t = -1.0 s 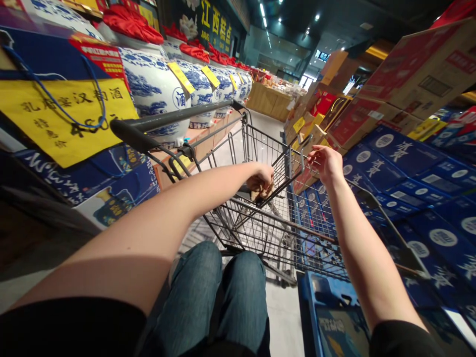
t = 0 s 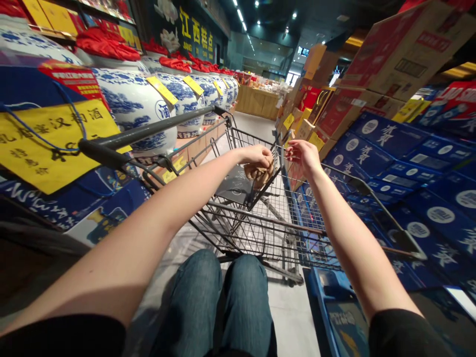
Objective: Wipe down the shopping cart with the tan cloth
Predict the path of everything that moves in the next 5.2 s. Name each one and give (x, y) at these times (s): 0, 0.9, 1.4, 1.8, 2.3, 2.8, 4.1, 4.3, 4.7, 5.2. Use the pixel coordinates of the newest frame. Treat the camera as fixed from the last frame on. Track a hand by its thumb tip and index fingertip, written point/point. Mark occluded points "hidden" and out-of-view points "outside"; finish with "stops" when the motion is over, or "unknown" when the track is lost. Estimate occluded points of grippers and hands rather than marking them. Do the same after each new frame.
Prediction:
tan cloth: (258, 173) (244, 83) (244, 125) (260, 159) (249, 176) (237, 129) (239, 141) (240, 144) (235, 135) (209, 144)
shopping cart's folding child seat with dark flap: (245, 185) (251, 187) (245, 189) (243, 191) (233, 190) (232, 186) (247, 195) (253, 190) stops
left hand: (266, 170)/(267, 165) (241, 93)/(236, 81) (237, 130)/(242, 124) (258, 163)/(269, 145) (222, 158)/(222, 153) (220, 157)/(221, 153) (223, 152)/(233, 149) (225, 147)/(230, 147) (218, 134)/(214, 147) unknown
right hand: (291, 145)/(289, 144) (249, 165)/(241, 153) (245, 166)/(247, 174) (255, 155)/(254, 155) (253, 182)/(249, 172) (237, 135)/(235, 127) (241, 150)/(240, 139) (230, 158)/(232, 146) (232, 144)/(229, 130) (216, 161)/(206, 165)

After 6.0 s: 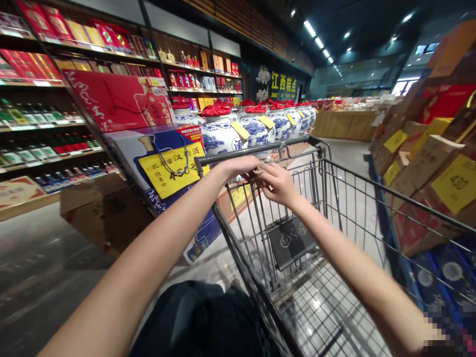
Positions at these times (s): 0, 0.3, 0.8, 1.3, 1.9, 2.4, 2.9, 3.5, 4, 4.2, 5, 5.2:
tan cloth: (253, 176) (255, 174) (267, 167) (283, 147) (287, 149) (324, 157) (322, 168) (317, 210) (305, 171) (291, 164) (266, 180) (273, 225)
left hand: (261, 175)/(262, 177) (259, 173)/(259, 175) (261, 165)/(256, 168) (263, 162)/(258, 166) (262, 161)/(257, 164) (263, 160)/(257, 165) (263, 160)/(258, 165) (263, 160)/(257, 164) (266, 159)/(260, 163) (266, 161)/(260, 164) (265, 162)/(266, 169) (263, 162)/(262, 166)
right hand: (260, 184)/(253, 183) (253, 194)/(244, 191) (269, 185)/(260, 180) (282, 163)/(272, 154) (285, 156)/(281, 141) (320, 172)/(316, 160) (320, 182)/(319, 164) (317, 229)/(309, 214) (313, 180)/(304, 163) (295, 195)/(283, 174) (268, 211)/(252, 195) (283, 248)/(264, 238)

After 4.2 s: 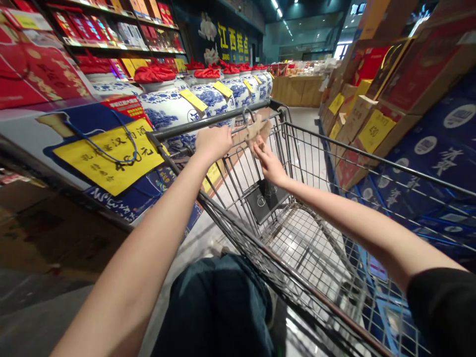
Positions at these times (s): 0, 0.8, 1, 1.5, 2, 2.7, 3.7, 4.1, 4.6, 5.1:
tan cloth: (255, 132) (234, 152) (248, 193) (242, 199) (243, 136) (249, 137) (282, 180) (272, 124) (294, 141) (293, 179)
left hand: (230, 131)/(225, 137) (229, 133)/(231, 141) (227, 132)/(227, 139) (230, 133)/(226, 136) (230, 133)/(225, 138) (229, 133)/(225, 138) (230, 133)/(227, 137) (236, 144)/(237, 128) (240, 143)/(240, 126) (246, 161)/(248, 134)
right hand: (263, 163)/(249, 144) (241, 181)/(222, 169) (259, 210)/(242, 206) (254, 213)/(241, 209) (255, 167)/(237, 152) (257, 168)/(240, 152) (288, 197)/(275, 188) (272, 152)/(264, 130) (286, 157)/(285, 135) (290, 196)/(282, 175)

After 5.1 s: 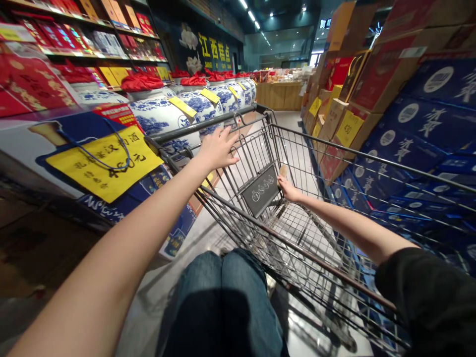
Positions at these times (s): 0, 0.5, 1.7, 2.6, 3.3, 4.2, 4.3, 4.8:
tan cloth: (283, 174) (250, 196) (253, 193) (283, 189) (270, 197) (276, 173) (273, 179) (275, 187)
left hand: (239, 159)/(239, 134) (240, 156)/(240, 139) (238, 152)/(240, 140) (241, 149)/(242, 137) (257, 172)/(256, 171) (259, 166)/(258, 169) stops
right hand: (281, 189)/(272, 171) (255, 209)/(243, 203) (257, 213)/(245, 211) (280, 205)/(270, 192) (272, 214)/(260, 204) (271, 193)/(261, 180) (268, 197)/(261, 181) (270, 205)/(263, 189)

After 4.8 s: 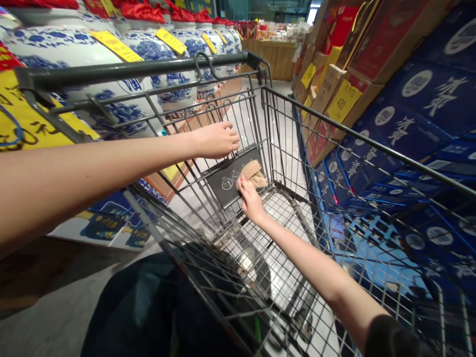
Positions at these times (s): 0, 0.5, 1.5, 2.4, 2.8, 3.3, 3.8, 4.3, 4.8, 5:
tan cloth: (252, 175) (259, 175) (258, 179) (237, 166) (243, 169) (220, 185) (187, 182) (175, 127) (167, 127) (156, 118)
left hand: (228, 148)/(229, 153) (228, 147)/(228, 153) (229, 147)/(229, 153) (230, 148)/(229, 154) (231, 149)/(229, 155) (236, 141)/(235, 145) (229, 133)/(235, 130) (145, 134)/(161, 123) (119, 156)/(134, 119) (122, 158)/(132, 118)
right hand: (247, 196)/(237, 177) (252, 195)/(243, 177) (255, 201)/(244, 183) (235, 193)/(221, 179) (232, 192)/(225, 168) (217, 215)/(198, 201) (186, 205)/(174, 202) (172, 160)/(146, 147) (165, 166)/(135, 145) (148, 159)/(119, 140)

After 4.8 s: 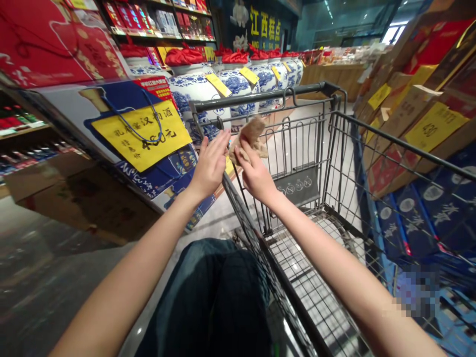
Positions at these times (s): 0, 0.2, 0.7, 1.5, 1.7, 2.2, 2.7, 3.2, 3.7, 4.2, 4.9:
tan cloth: (251, 139) (244, 131) (251, 159) (266, 218) (269, 227) (272, 234) (279, 240) (281, 231) (279, 232) (281, 228) (309, 213)
left hand: (227, 155)/(237, 132) (228, 157)/(236, 131) (227, 155)/(241, 138) (228, 154)/(242, 141) (230, 154)/(242, 147) (292, 214)/(302, 217) (269, 214)/(290, 211) (271, 213)/(293, 213) stops
right hand: (242, 167)/(229, 149) (231, 160)/(218, 144) (247, 184)/(234, 175) (261, 233)/(252, 226) (264, 240)/(256, 234) (270, 254)/(262, 243) (274, 255)/(264, 236) (276, 247)/(270, 225) (275, 245)/(268, 224) (271, 240)/(263, 223) (296, 225)/(294, 206)

